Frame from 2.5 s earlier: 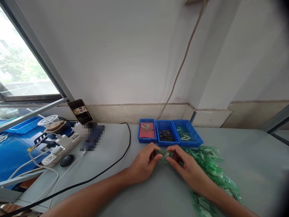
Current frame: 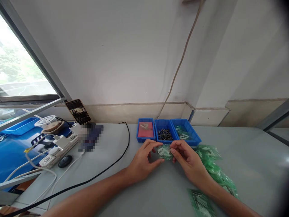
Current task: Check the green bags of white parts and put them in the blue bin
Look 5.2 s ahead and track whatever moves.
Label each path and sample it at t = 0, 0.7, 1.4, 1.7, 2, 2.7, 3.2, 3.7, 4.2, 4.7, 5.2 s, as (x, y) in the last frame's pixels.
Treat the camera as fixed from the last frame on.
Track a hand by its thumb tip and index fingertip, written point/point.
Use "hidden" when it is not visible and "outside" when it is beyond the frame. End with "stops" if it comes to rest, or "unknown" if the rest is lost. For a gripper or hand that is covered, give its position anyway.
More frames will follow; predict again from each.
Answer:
left hand: (164, 162)/(163, 145) (162, 157)/(163, 152) (163, 157)/(163, 156) (161, 155)/(160, 159) (161, 156)/(162, 153) (162, 156)/(163, 152) stops
right hand: (172, 148)/(171, 149) (166, 156)/(163, 149) (168, 154)/(168, 158) (168, 154)/(169, 160) (168, 154)/(168, 153) (169, 153)/(170, 150) (169, 153)/(170, 150) (170, 153)/(171, 151) (170, 152)/(172, 152) (170, 152)/(171, 154) (169, 152)/(172, 156)

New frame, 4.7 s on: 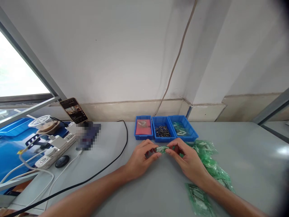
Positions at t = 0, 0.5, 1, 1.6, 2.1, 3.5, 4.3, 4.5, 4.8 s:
left hand: (161, 154)/(161, 151) (160, 154)/(160, 151) (158, 150)/(157, 151) (160, 152)/(157, 152) (160, 154)/(157, 155) stops
right hand: (167, 148)/(168, 150) (167, 148)/(169, 152) (167, 149)/(167, 151) (167, 150)/(167, 152) (165, 152)/(165, 151) (165, 153)/(164, 151) (165, 153)/(165, 158) (165, 152)/(165, 156) (165, 153)/(163, 148)

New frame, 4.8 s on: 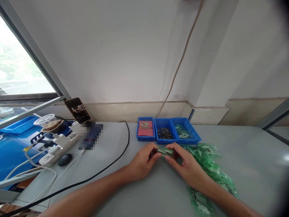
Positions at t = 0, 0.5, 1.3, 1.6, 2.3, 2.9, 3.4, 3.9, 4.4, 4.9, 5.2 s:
green bag of white parts: (165, 151) (164, 150) (162, 150) (160, 149) (168, 147) (182, 132) stops
green bag of white parts: hidden hidden hidden hidden hidden (182, 151) (182, 151) (180, 149) (164, 157) (163, 151) (165, 150)
left hand: (160, 154)/(158, 157) (160, 153)/(158, 160) (158, 150)/(153, 161) (157, 151)/(157, 163) (161, 154)/(166, 149) (160, 153)/(164, 153) (160, 152)/(163, 153) (159, 152)/(163, 152) (161, 154)/(159, 153) (161, 152)/(157, 155) (161, 153)/(157, 156)
right hand: (167, 155)/(165, 150) (169, 153)/(166, 151) (169, 154)/(169, 158) (167, 161)/(164, 154) (177, 147)/(173, 151) (188, 134)/(186, 132) (172, 153)/(176, 155) (174, 154)/(174, 157) (169, 154)/(167, 153) (166, 153)/(175, 160) (167, 153)/(176, 160)

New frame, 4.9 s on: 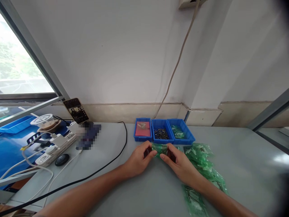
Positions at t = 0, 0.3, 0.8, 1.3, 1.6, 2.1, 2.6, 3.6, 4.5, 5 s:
left hand: (157, 151)/(153, 155) (158, 152)/(153, 156) (159, 154)/(154, 156) (157, 152)/(154, 155) (157, 152)/(153, 155) (158, 152)/(156, 151) (156, 153)/(157, 148) (154, 157)/(155, 153) (158, 155)/(156, 148) (158, 154)/(156, 147)
right hand: (162, 153)/(170, 159) (163, 152)/(171, 159) (162, 155)/(171, 160) (162, 154)/(164, 156) (162, 153)/(164, 157) (163, 152)/(166, 157) (163, 155)/(168, 160) (162, 156)/(166, 161) (163, 154)/(170, 159) (163, 150)/(172, 157)

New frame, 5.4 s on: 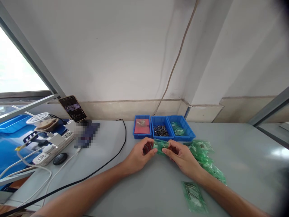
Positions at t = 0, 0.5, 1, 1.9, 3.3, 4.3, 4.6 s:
left hand: (157, 150)/(155, 146) (157, 149)/(156, 146) (157, 148)/(156, 146) (156, 149)/(154, 153) (154, 146)/(152, 150) (152, 149)/(158, 143) (154, 146)/(155, 145)
right hand: (162, 148)/(172, 155) (163, 147)/(172, 155) (163, 147)/(173, 154) (164, 147)/(165, 147) (163, 149)/(161, 148) (167, 143)/(165, 147) (164, 148)/(162, 152)

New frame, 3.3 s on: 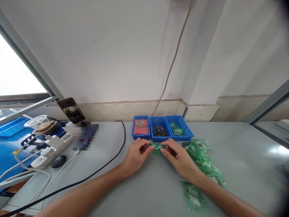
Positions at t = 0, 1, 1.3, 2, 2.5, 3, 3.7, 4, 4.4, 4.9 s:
green bag of white parts: (156, 148) (158, 144) (156, 145) (156, 148) (158, 149) (158, 150) (180, 125) (181, 128) (177, 129) (177, 129)
left hand: (153, 147)/(151, 150) (150, 149)/(156, 143) (152, 147)/(154, 146) (153, 147)/(154, 143) (153, 149)/(155, 145) (153, 148)/(155, 149) stops
right hand: (162, 149)/(160, 149) (165, 143)/(164, 148) (163, 148)/(161, 152) (165, 151)/(159, 148) (162, 148)/(162, 148) (164, 146)/(161, 147) (186, 131)/(183, 123) (192, 128)/(187, 125) (187, 132)/(181, 131) (171, 144)/(175, 149)

